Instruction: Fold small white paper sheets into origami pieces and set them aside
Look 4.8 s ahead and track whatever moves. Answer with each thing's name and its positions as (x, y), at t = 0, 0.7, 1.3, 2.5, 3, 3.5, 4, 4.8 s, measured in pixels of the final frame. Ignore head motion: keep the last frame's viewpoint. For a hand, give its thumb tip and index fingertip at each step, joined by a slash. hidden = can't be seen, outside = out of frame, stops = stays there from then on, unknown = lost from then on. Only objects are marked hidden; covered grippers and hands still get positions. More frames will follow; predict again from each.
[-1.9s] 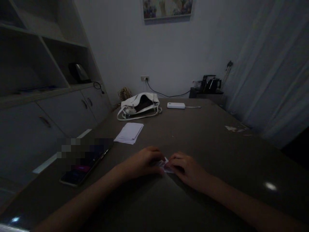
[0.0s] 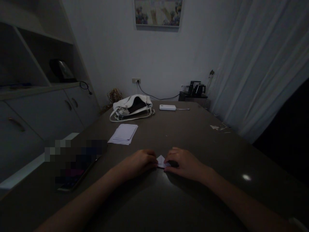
small folded white paper: (161, 162) (160, 161) (161, 162) (162, 162) (163, 162) (162, 162) (161, 162) (163, 154)
left hand: (157, 165)/(158, 167) (158, 167)/(158, 166) (157, 160)/(158, 161) (153, 158)/(157, 160) (155, 160)/(163, 163) (151, 163)/(154, 165) (151, 160)/(154, 161) (161, 153)/(160, 151)
right hand: (166, 170)/(165, 165) (165, 165)/(163, 164) (164, 162)/(164, 163) (171, 161)/(161, 163) (181, 161)/(171, 166) (181, 163)/(172, 166) (180, 162)/(170, 166) (167, 153)/(168, 156)

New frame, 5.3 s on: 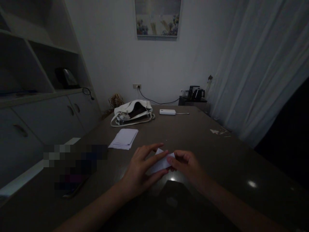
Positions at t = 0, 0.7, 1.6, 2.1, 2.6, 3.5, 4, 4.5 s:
small folded white paper: (162, 162) (162, 159) (161, 160) (160, 159) (162, 162) (164, 169) (165, 166) (165, 165)
left hand: (163, 171)/(167, 151) (160, 165)/(165, 150) (162, 165)/(166, 161) (162, 164)/(164, 169) (162, 161)/(168, 170) (166, 165)/(170, 179) (166, 165)/(168, 184) (164, 165)/(168, 179)
right hand: (167, 158)/(171, 166) (166, 159)/(166, 158) (167, 159)/(164, 154) (167, 158)/(165, 158) (167, 156)/(165, 159) (166, 159)/(164, 166) (165, 160)/(164, 164) (177, 144)/(175, 146)

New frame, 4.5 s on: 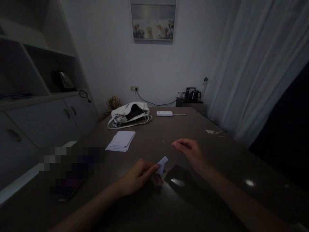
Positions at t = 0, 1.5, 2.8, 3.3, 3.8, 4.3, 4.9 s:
small folded white paper: (161, 166) (175, 149) (161, 164) (161, 163) (162, 163) (165, 169) (159, 158)
left hand: (160, 165)/(164, 179) (151, 154)/(155, 163) (164, 169)/(160, 165) (162, 167)/(160, 160) (160, 167)/(162, 158) (163, 171)/(164, 164) (158, 161)/(159, 158)
right hand: (172, 145)/(171, 147) (180, 142)/(180, 145) (161, 164)/(166, 159) (162, 161)/(166, 157) (163, 161)/(168, 156) (162, 168)/(165, 159) (163, 159)/(165, 154)

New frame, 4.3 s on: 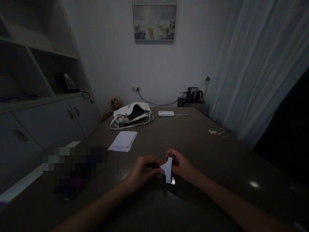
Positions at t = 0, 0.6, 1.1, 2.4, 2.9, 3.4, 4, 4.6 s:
small folded white paper: (167, 169) (162, 158) (160, 155) (161, 162) (162, 165) stops
left hand: (165, 172)/(166, 164) (160, 161)/(161, 158) (158, 157)/(159, 156) (161, 163)/(162, 159) (161, 164)/(164, 163) stops
right hand: (164, 168)/(168, 159) (166, 159)/(168, 154) (164, 164)/(163, 155) (163, 162)/(163, 166) stops

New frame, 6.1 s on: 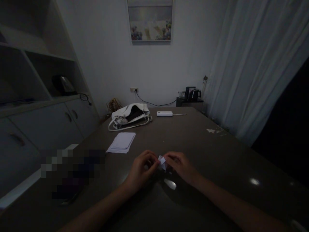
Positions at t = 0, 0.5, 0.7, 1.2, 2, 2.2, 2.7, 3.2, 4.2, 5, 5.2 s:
small folded white paper: (163, 162) (162, 164) (161, 164) (160, 165) (160, 163) (161, 159) (160, 165) (161, 163) (162, 169) stops
left hand: (159, 161)/(159, 164) (160, 162)/(159, 165) (159, 161)/(157, 165) (159, 159)/(158, 163) (158, 158)/(158, 161) (154, 155)/(157, 149) (161, 164)/(160, 163) (161, 164)/(159, 157) (161, 165)/(160, 167) stops
right hand: (164, 158)/(161, 163) (162, 159)/(162, 166) (162, 159)/(161, 165) (162, 162)/(162, 164) (162, 160)/(162, 162) (165, 157)/(164, 159) (166, 156)/(162, 154) (164, 160)/(165, 157) (162, 163)/(166, 165) (164, 166)/(162, 166) (163, 165)/(161, 166)

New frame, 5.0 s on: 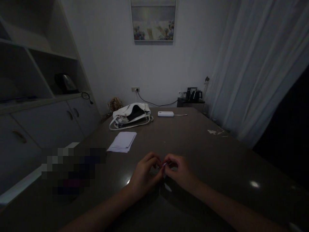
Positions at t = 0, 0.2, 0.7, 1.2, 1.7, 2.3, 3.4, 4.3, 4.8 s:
small folded white paper: (164, 168) (163, 167) (166, 167) (166, 166) (163, 165) (161, 169) (160, 163) (161, 164) (163, 165)
left hand: (163, 168)/(163, 170) (162, 167)/(162, 169) (161, 164)/(161, 165) (162, 165)/(162, 168) (161, 162)/(160, 165) (162, 164)/(161, 167) (159, 159)/(157, 161) (161, 160)/(160, 159) (162, 162)/(161, 161)
right hand: (164, 166)/(162, 167) (164, 166)/(161, 167) (165, 161)/(166, 163) (164, 160)/(165, 162) (165, 159)/(165, 159) (163, 163)/(162, 164) (161, 165)/(159, 158) (163, 162)/(164, 161) (163, 162)/(164, 163)

